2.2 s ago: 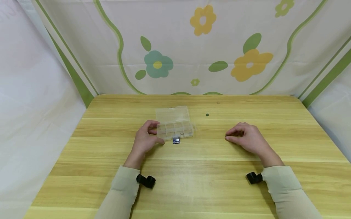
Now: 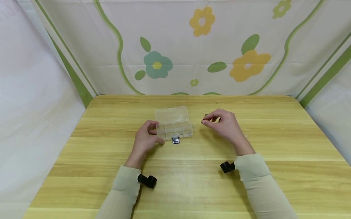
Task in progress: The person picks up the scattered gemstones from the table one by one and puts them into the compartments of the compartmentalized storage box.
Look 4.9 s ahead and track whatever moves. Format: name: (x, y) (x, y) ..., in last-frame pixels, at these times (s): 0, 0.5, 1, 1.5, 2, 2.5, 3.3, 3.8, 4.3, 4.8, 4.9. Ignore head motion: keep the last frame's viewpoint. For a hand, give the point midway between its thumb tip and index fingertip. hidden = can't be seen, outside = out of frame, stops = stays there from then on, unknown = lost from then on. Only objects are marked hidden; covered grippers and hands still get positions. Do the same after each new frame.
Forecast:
small red gemstone: (202, 120) (196, 120) (192, 121) (188, 121) (185, 122) (180, 123) stops
right hand: (203, 122) (197, 122) (193, 122) (188, 122) (185, 123) (181, 124) (178, 125) unknown

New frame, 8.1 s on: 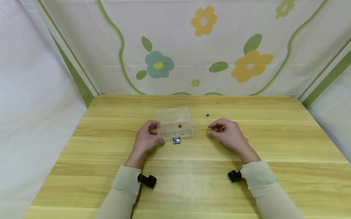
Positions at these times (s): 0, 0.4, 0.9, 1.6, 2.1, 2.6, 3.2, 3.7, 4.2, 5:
right hand: (209, 130) (217, 131) (225, 133) (233, 134) (239, 133) (245, 134) (250, 137) stops

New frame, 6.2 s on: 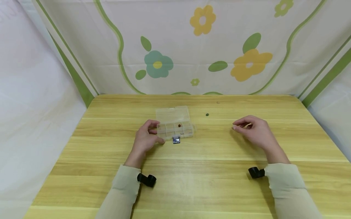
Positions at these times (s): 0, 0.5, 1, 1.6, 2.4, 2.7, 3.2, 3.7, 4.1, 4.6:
small clear whitish gemstone: (234, 126) (220, 125) (208, 126) (194, 125) (177, 128) (175, 129) (174, 130) stops
right hand: (235, 126) (221, 126) (208, 126) (194, 126) (177, 129) (174, 130) (173, 131) stops

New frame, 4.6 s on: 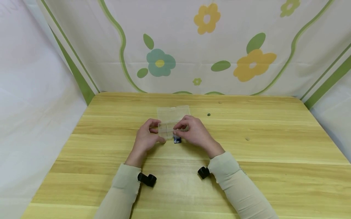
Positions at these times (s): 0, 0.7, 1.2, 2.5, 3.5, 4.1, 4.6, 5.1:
right hand: (173, 132) (174, 132) (182, 129) (218, 131) (243, 135) (253, 137) (255, 141) (253, 141)

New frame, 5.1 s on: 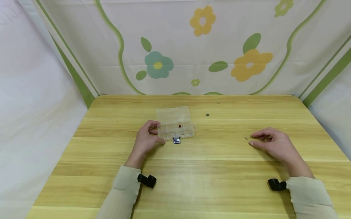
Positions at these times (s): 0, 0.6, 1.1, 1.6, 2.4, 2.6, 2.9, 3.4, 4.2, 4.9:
small pale yellow gemstone: (246, 138) (246, 138) (246, 138) (245, 137) (239, 136) (235, 134) (228, 132) (219, 130) (201, 126) (186, 124)
right hand: (252, 140) (248, 138) (248, 138) (247, 138) (242, 137) (237, 136) (229, 134) (220, 131) (203, 127) (187, 125)

